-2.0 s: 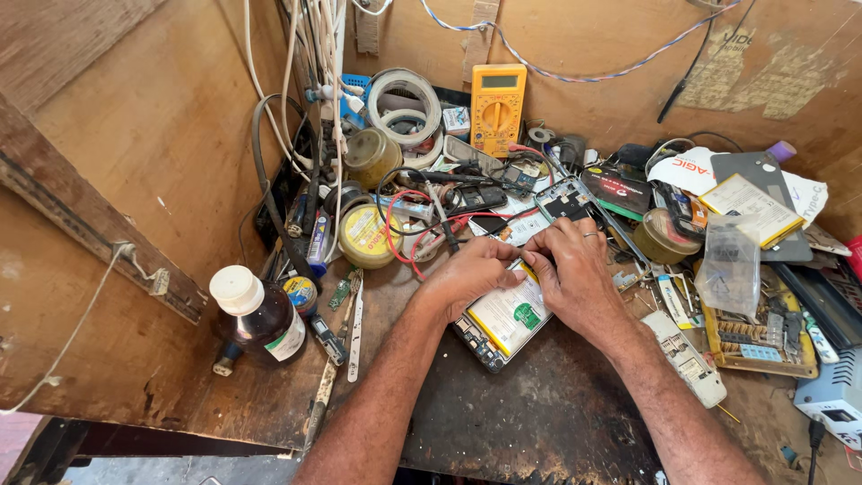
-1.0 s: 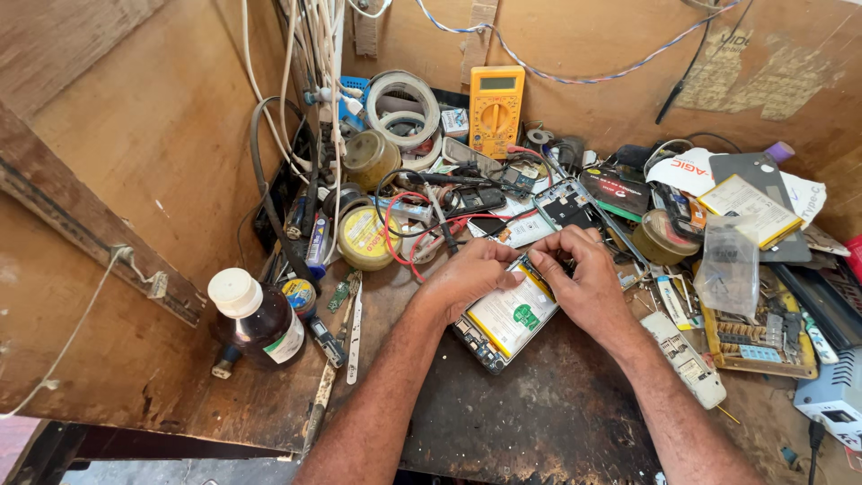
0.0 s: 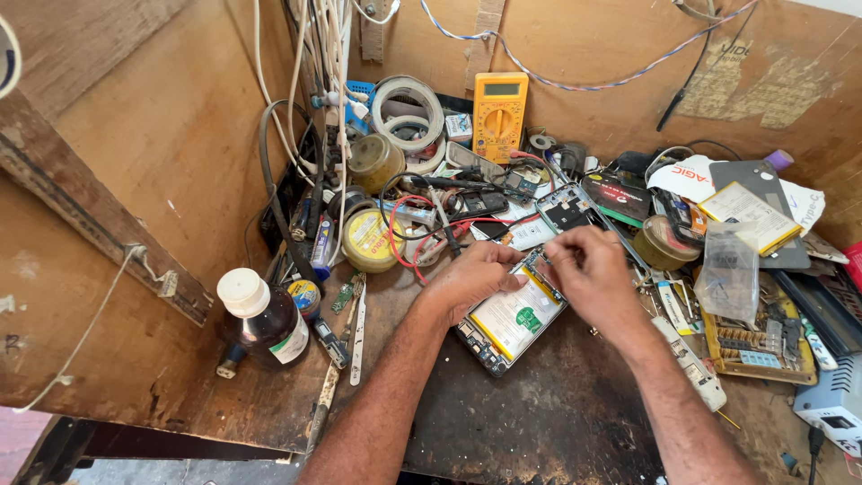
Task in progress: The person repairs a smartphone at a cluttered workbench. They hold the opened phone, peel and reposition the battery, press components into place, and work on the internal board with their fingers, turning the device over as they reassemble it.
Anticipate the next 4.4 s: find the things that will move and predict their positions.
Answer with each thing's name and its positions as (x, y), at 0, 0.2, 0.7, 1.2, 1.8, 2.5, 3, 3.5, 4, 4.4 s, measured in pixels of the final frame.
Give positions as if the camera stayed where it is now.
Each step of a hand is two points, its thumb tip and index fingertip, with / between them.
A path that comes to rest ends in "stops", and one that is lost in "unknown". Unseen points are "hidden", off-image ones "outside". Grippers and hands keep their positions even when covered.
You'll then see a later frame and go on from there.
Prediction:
opened smartphone with exposed battery: (515, 313) (517, 311) (519, 306) (520, 302) (513, 288) (511, 269) stops
left hand: (525, 284)/(536, 270) (524, 283)/(531, 260) (523, 282)/(536, 261) (523, 275)/(532, 254) (510, 261)/(517, 247) (497, 247)/(504, 233) stops
right hand: (547, 250)/(555, 253) (555, 251)/(564, 254) (583, 253)/(590, 255) (588, 296)/(591, 291) (614, 284)/(617, 280) (682, 301)/(688, 297) (623, 286)/(629, 285) (673, 277)/(678, 276) (606, 257)/(623, 245) (575, 271)/(617, 239)

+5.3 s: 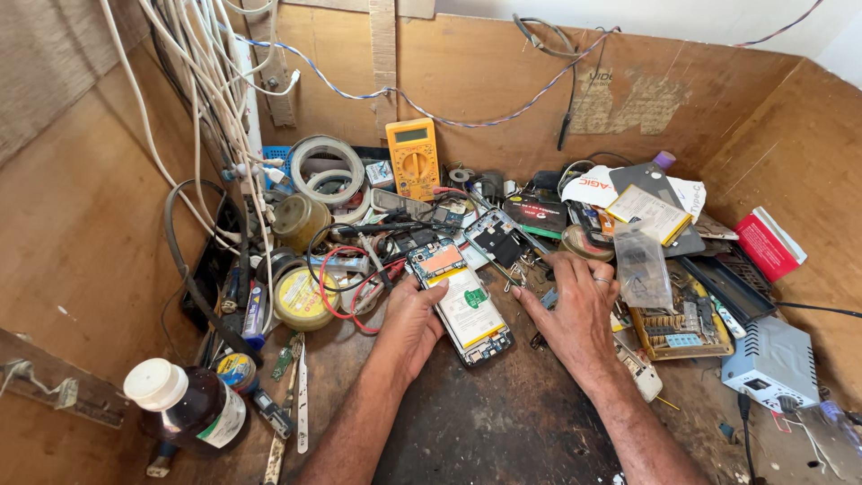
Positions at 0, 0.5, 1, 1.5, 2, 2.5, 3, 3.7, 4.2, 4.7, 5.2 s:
green-edged phone midframe: (521, 259) (521, 259) (521, 259) (521, 259) (521, 259) (520, 257) (520, 247) (533, 240) stops
right hand: (516, 296)/(546, 258) (527, 284)/(546, 268) (529, 278)/(547, 269) (528, 283)/(548, 266) (511, 294)/(547, 251) (515, 294)/(550, 251) (524, 279)/(548, 251) (573, 251)/(540, 257) stops

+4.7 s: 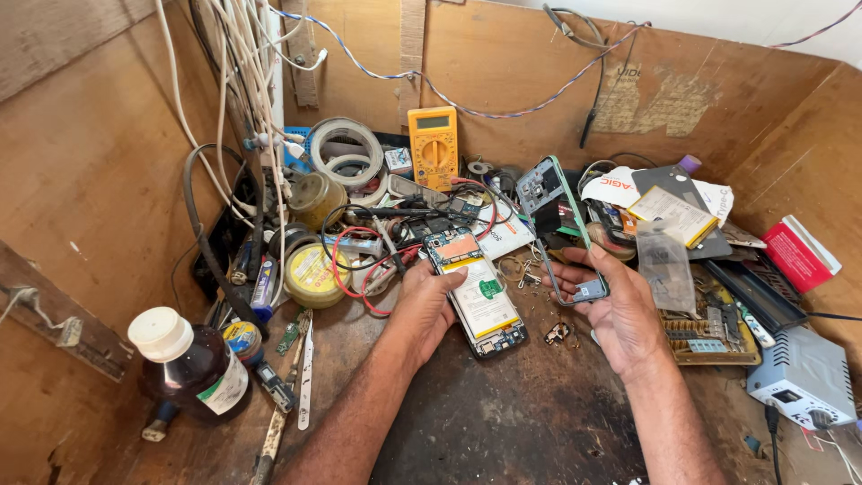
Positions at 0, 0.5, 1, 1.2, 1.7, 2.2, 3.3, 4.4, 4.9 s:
green-edged phone midframe: (560, 230) (557, 232) (553, 237) (557, 236) (570, 243) (571, 250) (553, 261) stops
right hand: (598, 251)/(567, 255) (597, 250)/(560, 259) (600, 245)/(553, 264) (605, 244)/(558, 263) (610, 233)/(564, 262) (604, 241)/(581, 262) (579, 328)/(591, 333) (574, 328)/(586, 329) (521, 268)/(523, 274)

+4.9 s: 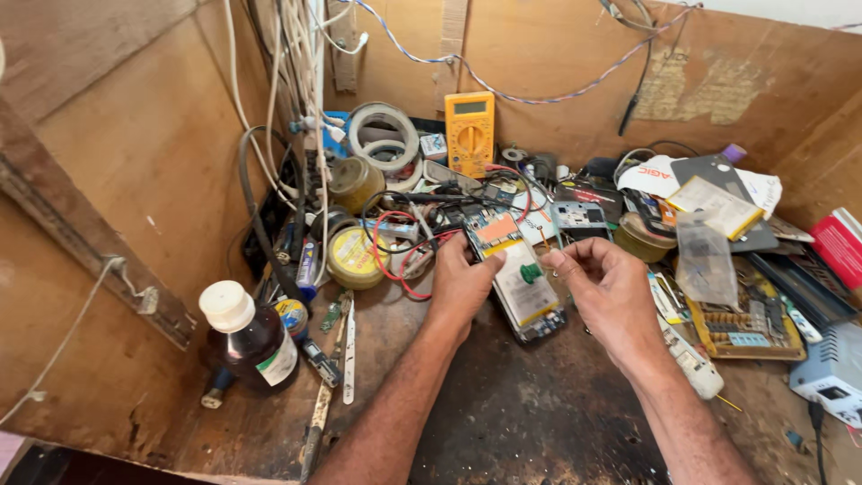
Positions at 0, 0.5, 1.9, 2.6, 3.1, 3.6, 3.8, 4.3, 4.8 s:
opened smartphone with exposed battery: (515, 275) (515, 275) (522, 274) (523, 272) (524, 277) (524, 277) (524, 276) (525, 276) (534, 279)
left hand: (503, 258)/(498, 238) (481, 251)/(477, 225) (489, 241)/(491, 220) (493, 245)/(490, 220) (495, 248)/(492, 220) (492, 245)/(493, 222) (494, 247)/(491, 222) (504, 249)/(493, 221) (503, 253)/(494, 221)
right hand: (553, 257)/(554, 264) (528, 263)/(537, 263) (535, 275)/(527, 258) (541, 299)/(526, 273) (541, 268)/(533, 253) (542, 292)/(526, 267) (544, 295)/(526, 270) (541, 297)/(525, 272) (563, 255)/(569, 234)

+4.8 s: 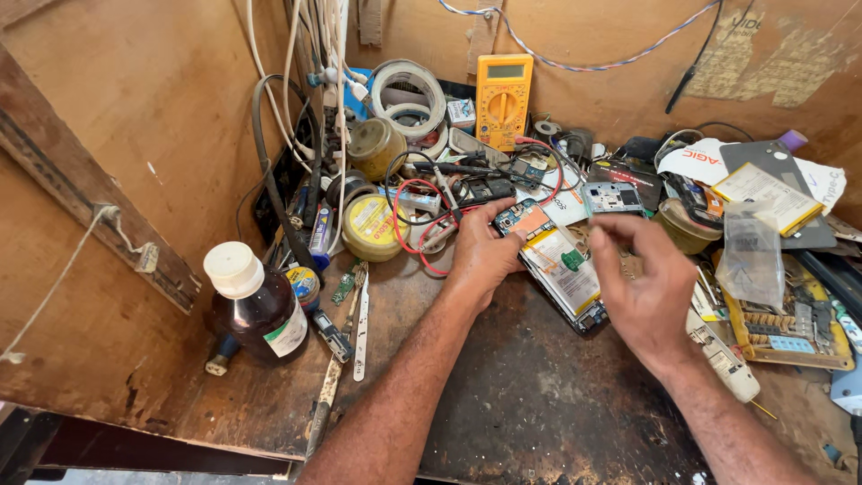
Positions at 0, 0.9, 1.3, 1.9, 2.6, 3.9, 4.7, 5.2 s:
left hand: (524, 235)/(517, 200) (519, 237)/(512, 201) (510, 225)/(513, 202) (515, 224)/(515, 199) (512, 214)/(509, 192) (517, 222)/(514, 204) (524, 229)/(523, 214) (526, 229)/(521, 211)
right hand: (591, 240)/(600, 219) (534, 233)/(550, 213) (531, 233)/(552, 210) (542, 229)/(567, 208) (532, 242)/(545, 240) (549, 239)/(546, 235) (545, 245)/(547, 258) (546, 252)/(551, 264)

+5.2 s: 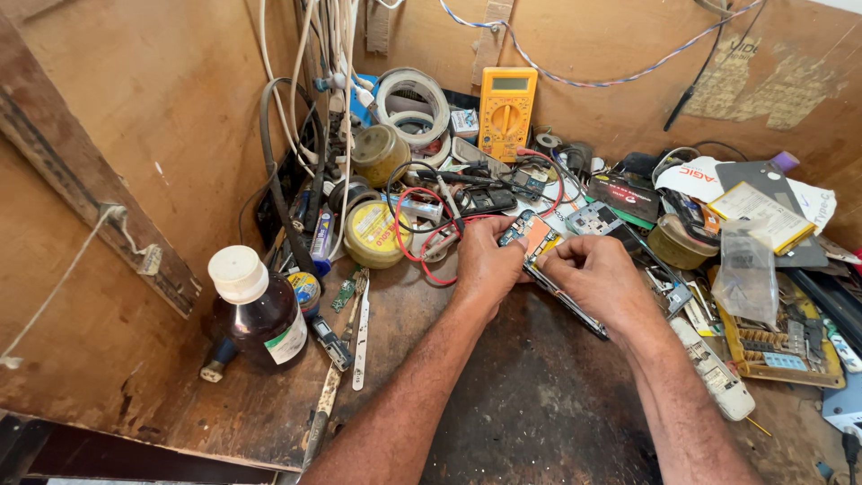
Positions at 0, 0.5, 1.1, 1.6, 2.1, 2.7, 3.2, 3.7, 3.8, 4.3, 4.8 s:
left hand: (524, 239)/(519, 222) (525, 240)/(520, 225) (526, 252)/(536, 232) (527, 256)/(533, 230) (528, 258)/(528, 226) (530, 256)/(529, 228) (532, 257)/(531, 233) (524, 256)/(527, 229) (523, 256)/(526, 231) (524, 258)/(528, 232) (518, 251)/(528, 226)

